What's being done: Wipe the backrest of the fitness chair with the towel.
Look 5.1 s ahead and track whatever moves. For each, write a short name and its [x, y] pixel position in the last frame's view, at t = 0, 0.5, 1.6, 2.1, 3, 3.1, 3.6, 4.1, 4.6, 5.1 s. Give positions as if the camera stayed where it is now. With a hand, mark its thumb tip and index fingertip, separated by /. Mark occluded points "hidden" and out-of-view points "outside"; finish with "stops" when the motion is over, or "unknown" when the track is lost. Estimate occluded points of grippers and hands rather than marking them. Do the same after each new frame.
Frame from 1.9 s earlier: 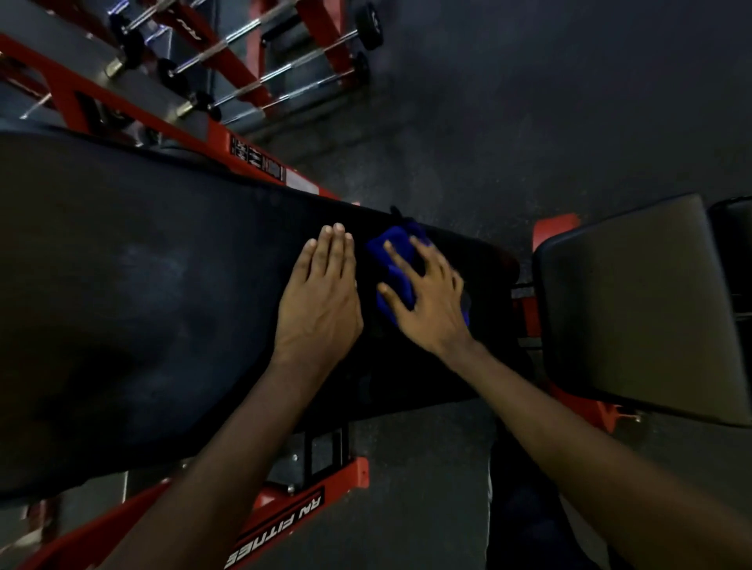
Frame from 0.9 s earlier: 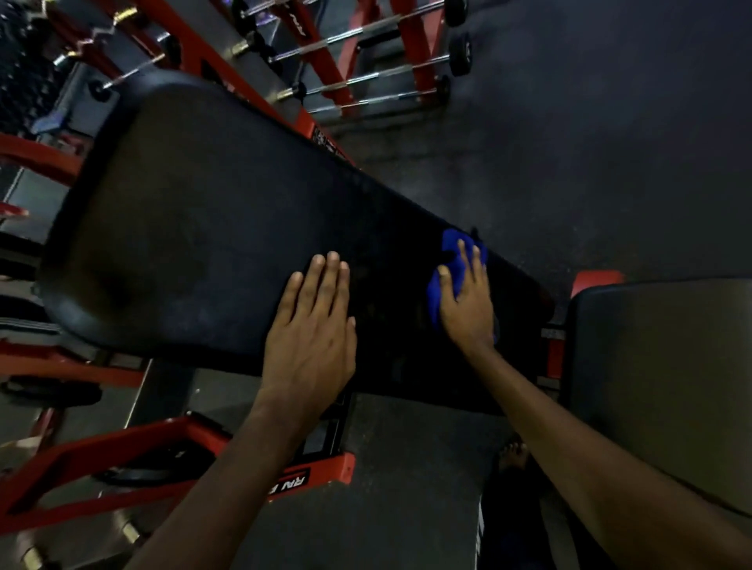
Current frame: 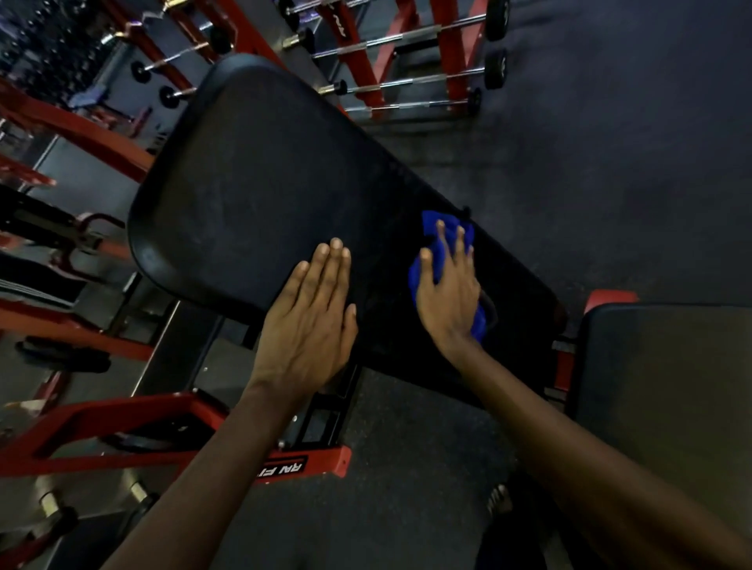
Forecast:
blue towel: [447, 273] [458, 271] [472, 277] [478, 323] [451, 377] [410, 344] [360, 320] [332, 303] [363, 316] [432, 326]
left hand: [346, 297]/[332, 246] [341, 303]/[331, 252] [343, 303]/[346, 258] [343, 305]/[343, 259] [331, 333]/[336, 287] [327, 338]/[331, 291] [250, 328]/[220, 275] [256, 332]/[226, 275] [309, 344]/[255, 298] [361, 334]/[300, 319]
right hand: [417, 248]/[434, 220] [452, 243]/[470, 228] [463, 253]/[481, 240] [470, 297]/[489, 286] [444, 342]/[467, 322] [402, 317]/[426, 288] [334, 307]/[338, 263] [307, 297]/[308, 254] [351, 320]/[350, 279] [408, 324]/[418, 284]

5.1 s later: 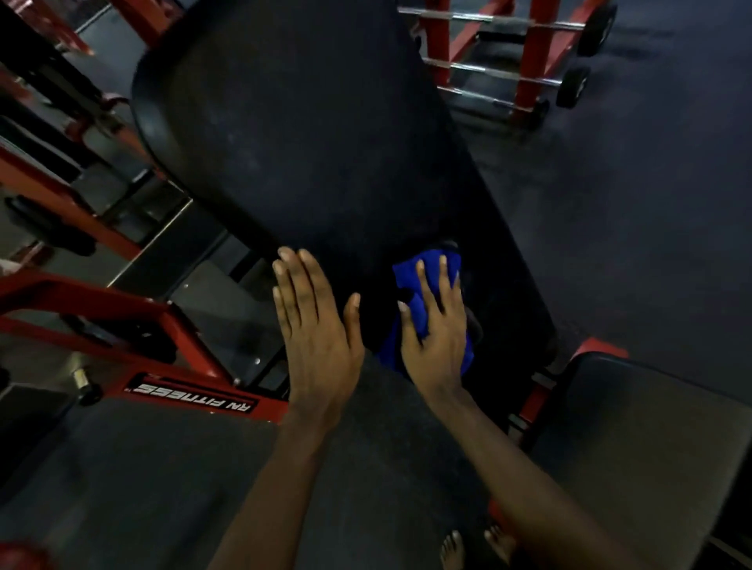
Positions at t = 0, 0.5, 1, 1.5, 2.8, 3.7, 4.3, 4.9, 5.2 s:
blue towel: [428, 310] [465, 330] [492, 340] [490, 299] [498, 338] [539, 331] [524, 311] [507, 348] [533, 359]
left hand: [353, 293]/[294, 253] [355, 301]/[307, 277] [393, 326]/[346, 300] [398, 323]/[347, 299] [453, 359]/[477, 325] [469, 367]/[477, 334] [466, 370]/[480, 339] stops
right hand: [404, 300]/[429, 262] [441, 310]/[461, 282] [491, 318]/[512, 299] [483, 284]/[501, 262] [491, 326]/[509, 307] [542, 315]/[557, 315] [520, 294]/[538, 279] [499, 334]/[518, 316] [539, 335]/[550, 333]

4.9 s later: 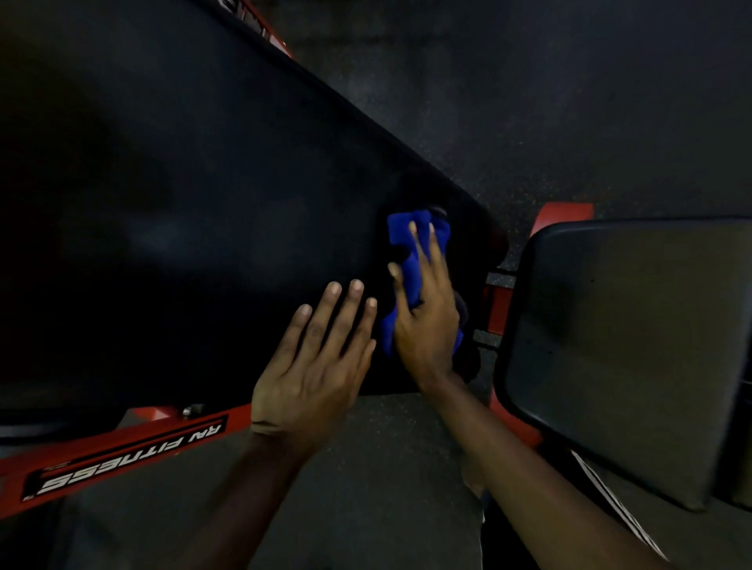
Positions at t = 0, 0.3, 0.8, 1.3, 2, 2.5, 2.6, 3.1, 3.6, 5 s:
blue towel: [419, 282] [472, 271] [409, 193] [443, 304] [425, 323] [456, 267] [445, 309] [346, 344] [415, 364] [377, 349]
left hand: [367, 341]/[365, 294] [367, 343]/[365, 293] [365, 339]/[363, 294] [366, 337]/[364, 293] [364, 338]/[361, 294] [368, 338]/[364, 286] [367, 338]/[363, 286] [252, 388]/[223, 324] [236, 369]/[218, 318] [239, 365]/[225, 318]
right hand: [402, 268]/[421, 229] [468, 239]/[484, 228] [389, 175]/[410, 136] [431, 280]/[454, 252] [409, 306]/[429, 267] [444, 242]/[472, 219] [429, 300]/[457, 265] [312, 334]/[332, 277] [389, 335]/[413, 295] [354, 333]/[376, 287]

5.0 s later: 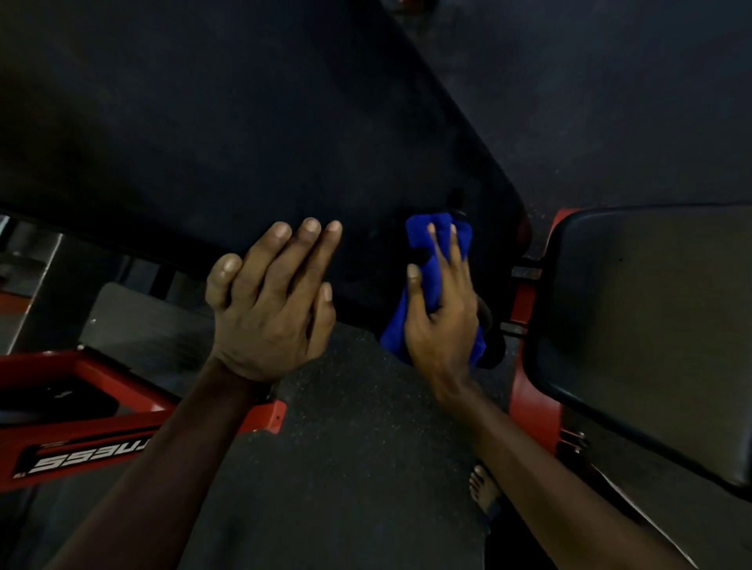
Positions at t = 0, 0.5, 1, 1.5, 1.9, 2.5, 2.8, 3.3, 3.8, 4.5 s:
blue towel: [435, 288] [457, 298] [486, 220] [485, 205] [502, 254] [379, 80] [463, 216] [375, 76] [431, 185] [371, 75]
left hand: [318, 272]/[316, 216] [322, 272]/[319, 218] [322, 268]/[317, 216] [329, 265]/[319, 217] [330, 263]/[319, 213] [327, 263]/[296, 202] [330, 258]/[299, 200] [331, 260]/[299, 201] [337, 261]/[298, 199] [283, 220]/[240, 150]
right hand: [414, 269]/[435, 229] [445, 266]/[469, 233] [478, 186]/[494, 181] [477, 159]/[496, 154] [507, 229]/[515, 238] [341, 51]/outside [443, 193]/[459, 143] [335, 41]/outside [397, 145]/[411, 96] [330, 29]/outside

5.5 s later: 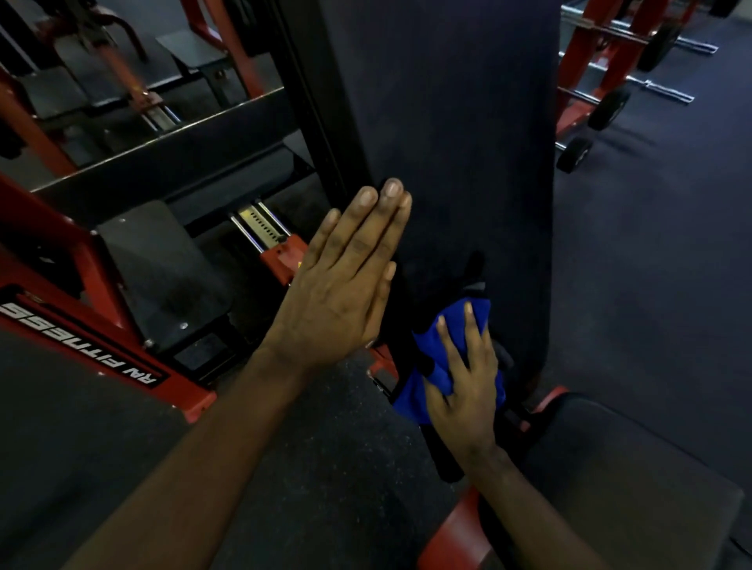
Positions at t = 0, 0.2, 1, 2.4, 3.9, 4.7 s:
blue towel: [451, 358] [441, 362] [454, 341] [490, 375] [497, 416] [490, 381]
left hand: [383, 256]/[388, 191] [380, 263]/[384, 202] [396, 313]/[401, 264] [448, 340]/[444, 297] stops
right hand: [431, 367]/[445, 315] [419, 357]/[445, 309] [436, 323]/[461, 286] [478, 354]/[503, 326] [511, 400]/[518, 403] [463, 376]/[500, 348]

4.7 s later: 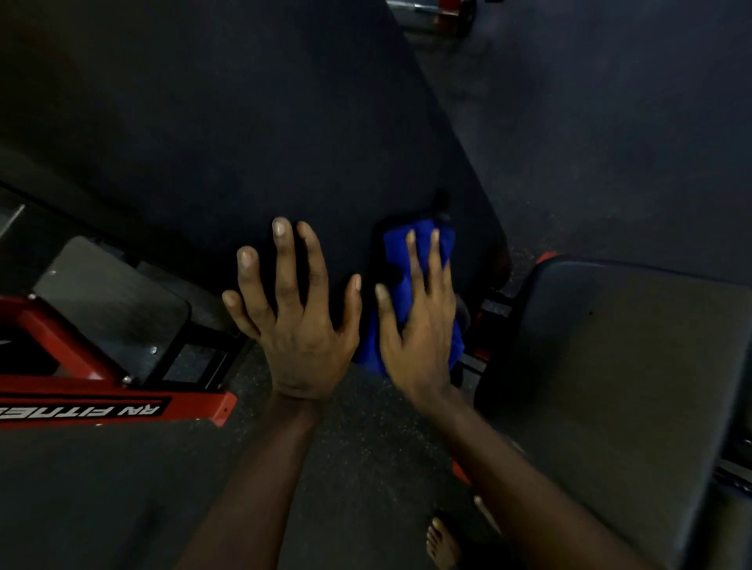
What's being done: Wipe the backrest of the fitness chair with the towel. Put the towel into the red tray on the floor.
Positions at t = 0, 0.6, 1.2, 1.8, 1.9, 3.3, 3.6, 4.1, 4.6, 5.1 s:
blue towel: [411, 297] [422, 355] [421, 123] hidden hidden hidden hidden hidden hidden outside
left hand: [341, 268]/[284, 226] [339, 277]/[287, 226] [121, 118]/[158, 51] unknown
right hand: [378, 306]/[412, 254] [429, 315]/[444, 279] outside/[417, 42] unknown

